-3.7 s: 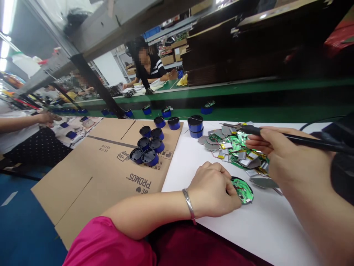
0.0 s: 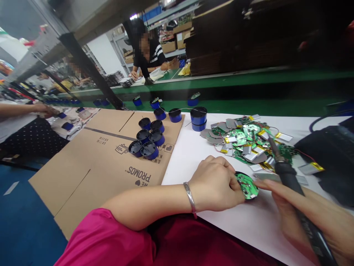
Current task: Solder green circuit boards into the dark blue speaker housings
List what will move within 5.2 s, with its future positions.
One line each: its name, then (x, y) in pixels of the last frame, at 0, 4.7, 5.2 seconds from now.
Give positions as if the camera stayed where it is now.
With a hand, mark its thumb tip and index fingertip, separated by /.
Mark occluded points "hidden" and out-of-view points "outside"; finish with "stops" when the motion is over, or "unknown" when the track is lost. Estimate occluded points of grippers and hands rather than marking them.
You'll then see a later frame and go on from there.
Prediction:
round green circuit board: (247, 186) (219, 90) (219, 90)
dark blue speaker housing: (242, 183) (217, 96) (217, 96)
left hand: (239, 191)/(236, 196) (265, 135)/(255, 133) (258, 137)/(251, 129)

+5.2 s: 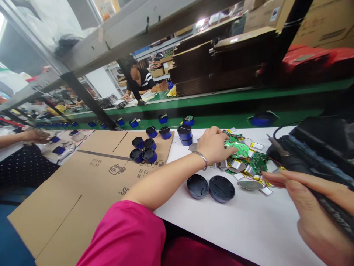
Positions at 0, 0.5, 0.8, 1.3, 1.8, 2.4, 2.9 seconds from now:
black soldering iron: hidden (314, 189) (303, 189) (266, 200) (262, 211) (279, 206) (283, 205)
dark blue speaker housing: (221, 189) (221, 189) (221, 189) (221, 189) (220, 196) (227, 197) (227, 198)
round green circuit board: (237, 148) (251, 159) (242, 158) (227, 176) (225, 191) (232, 195) (233, 197)
left hand: (235, 149)/(228, 142) (248, 156)/(240, 147) (235, 160)/(230, 152) (225, 191)/(222, 195) (223, 189)/(222, 191) (233, 197)/(233, 200) (234, 196)/(233, 198)

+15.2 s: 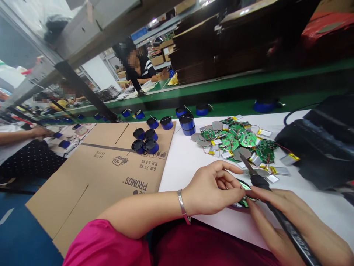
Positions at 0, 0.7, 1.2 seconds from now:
black soldering iron: (274, 208) (289, 202) (301, 198)
dark blue speaker housing: (240, 194) (245, 198) (247, 198)
round green circuit board: (243, 194) (247, 200) (249, 201)
left hand: (248, 196)/(242, 175) (257, 198)/(251, 180) (258, 191)/(255, 196)

